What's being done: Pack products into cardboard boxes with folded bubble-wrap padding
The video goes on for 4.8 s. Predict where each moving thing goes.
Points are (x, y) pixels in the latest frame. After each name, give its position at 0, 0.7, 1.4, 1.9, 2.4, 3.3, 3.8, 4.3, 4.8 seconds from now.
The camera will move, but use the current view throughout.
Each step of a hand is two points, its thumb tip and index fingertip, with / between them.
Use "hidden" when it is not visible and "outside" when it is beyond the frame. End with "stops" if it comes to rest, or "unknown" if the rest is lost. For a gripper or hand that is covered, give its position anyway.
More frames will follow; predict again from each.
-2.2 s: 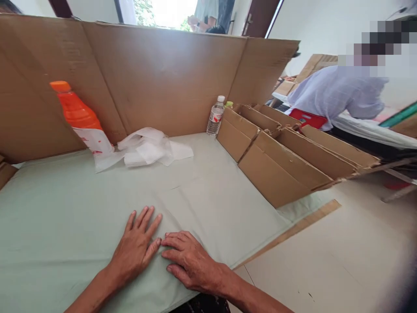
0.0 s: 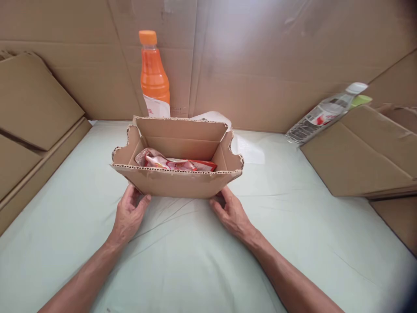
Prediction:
cardboard box with red snack packets: (177, 161) (178, 162) (178, 175) stops
bubble wrap strip: (214, 119) (247, 120) (241, 212) (242, 210) (241, 263) (233, 253) (236, 256) (231, 258) (226, 271)
left hand: (150, 193)/(146, 189) (150, 195)/(147, 188) (149, 224)/(138, 198) (179, 282)/(182, 260) (212, 298)/(197, 249) (203, 276)/(208, 252) outside/(222, 288) (206, 271)/(210, 245) (203, 276)/(209, 249)
right hand: (216, 198)/(210, 185) (262, 123)/(256, 118) (261, 226)/(255, 210) (251, 213)/(248, 208) (258, 301)/(248, 289) (244, 281)/(252, 253) (242, 307)/(228, 292) (240, 312)/(231, 292) (239, 310)/(236, 282)

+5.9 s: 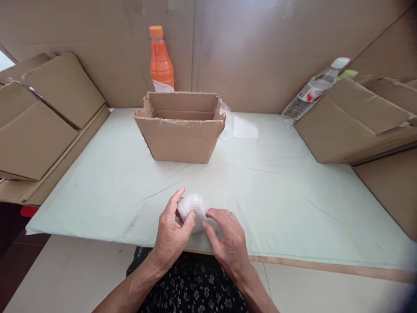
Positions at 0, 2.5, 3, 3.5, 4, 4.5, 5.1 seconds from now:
cardboard box with red snack packets: (182, 129) (152, 135) (178, 146) (186, 148) (102, 106) (95, 97) (106, 99)
bubble wrap strip: (192, 210) (169, 141) (176, 142) (176, 142) (176, 142) hidden hidden
left hand: (191, 210)/(181, 189) (142, 169)/(151, 160) (149, 172)/(146, 157) (157, 199)/(151, 176) (128, 151)/(113, 134) (121, 146)/(114, 137) (116, 148)/(117, 142)
right hand: (207, 219)/(205, 215) (180, 151)/(179, 147) (206, 173)/(212, 166) (215, 165)/(218, 160) (126, 148)/(135, 125) (114, 128)/(128, 114) (125, 163)/(128, 150)

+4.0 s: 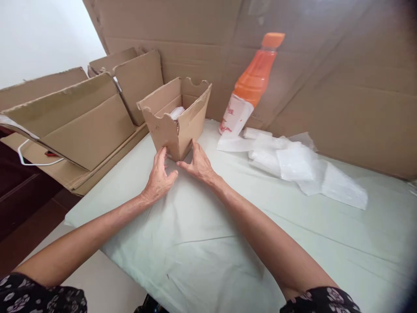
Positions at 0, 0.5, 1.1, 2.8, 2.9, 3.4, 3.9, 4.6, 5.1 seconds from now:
cardboard box with red snack packets: (176, 120) (165, 101) (168, 105) stops
cardboard box with white product carton: outside outside outside outside outside (249, 172) (249, 169) (249, 172) (279, 179)
bubble wrap strip: (296, 163) (296, 163) (296, 163) (296, 163) (296, 163) (296, 163) (358, 171) outside (306, 298)
left hand: (177, 170)/(167, 146) (172, 161)/(166, 147) (165, 161)/(167, 154) (323, 308)/(320, 252) (308, 286)/(298, 239) (215, 192)/(199, 172) (216, 191)/(202, 173) (210, 191)/(200, 179) (218, 195)/(205, 175)
right hand: (175, 163)/(190, 139) (165, 134)/(183, 123) (168, 179)/(173, 165) unknown

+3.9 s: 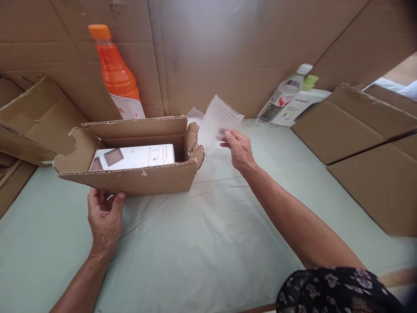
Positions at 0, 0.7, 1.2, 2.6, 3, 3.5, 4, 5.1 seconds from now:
cardboard box with white product carton: (134, 158) (136, 162) (148, 159) (143, 147) stops
bubble wrap strip: (217, 124) (205, 267) (206, 229) outside outside (167, 298) (170, 234) (169, 222)
left hand: (124, 191)/(107, 181) (120, 194)/(110, 187) (125, 194)/(114, 180) outside/(151, 281) outside outside (133, 257)/(152, 249) (154, 244)/(154, 222)
right hand: (225, 128)/(219, 133) (226, 274)/(209, 258) (185, 173)/(186, 166) (203, 254)/(189, 236) (193, 257)/(175, 234) (205, 209)/(179, 201) (204, 249)/(182, 237) (179, 260)/(171, 250)

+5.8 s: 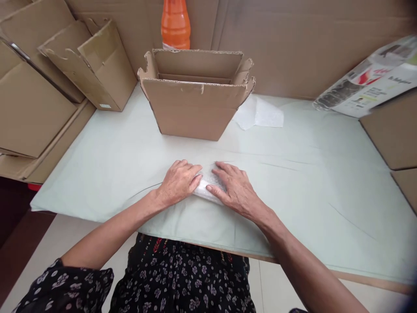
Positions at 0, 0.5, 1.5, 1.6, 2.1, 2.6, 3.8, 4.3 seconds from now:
cardboard box with white product carton: (194, 96) (194, 96) (194, 96) (200, 93) (195, 96) (190, 92) (69, 127) (72, 119)
bubble wrap strip: (206, 188) (216, 184) (232, 174) (230, 131) (228, 50) (200, 63) (8, 62) (8, 62)
left hand: (198, 175)/(201, 171) (209, 195)/(207, 179) (187, 141)/(188, 115) (168, 99)/(176, 85) (167, 121)/(179, 118) (161, 116)/(163, 96) (83, 174)/(46, 158) (95, 171)/(78, 159)
right hand: (207, 185)/(210, 174) (215, 182)/(216, 182) (238, 185)/(240, 188) unknown

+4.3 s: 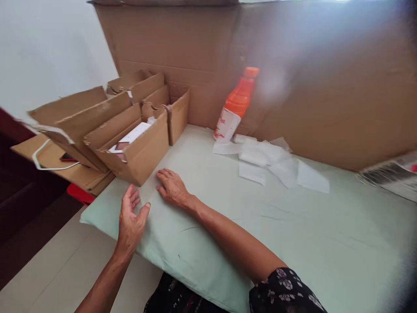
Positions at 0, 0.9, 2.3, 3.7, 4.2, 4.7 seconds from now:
cardboard box with maroon and blue snack bags: outside outside outside (193, 181) (192, 179) (201, 176)
bubble wrap strip: (226, 148) (226, 148) (226, 148) (247, 153) (294, 180) (340, 227)
left hand: (146, 200)/(134, 183) (248, 209)/(240, 197) (275, 276)/(272, 241) (183, 207)/(174, 193) (181, 207)/(174, 197) (191, 207)/(178, 194)
right hand: (157, 189)/(153, 175) (279, 211)/(278, 201) outside (269, 171)/(259, 162) (337, 201)/(321, 198) (302, 237)/(291, 217)

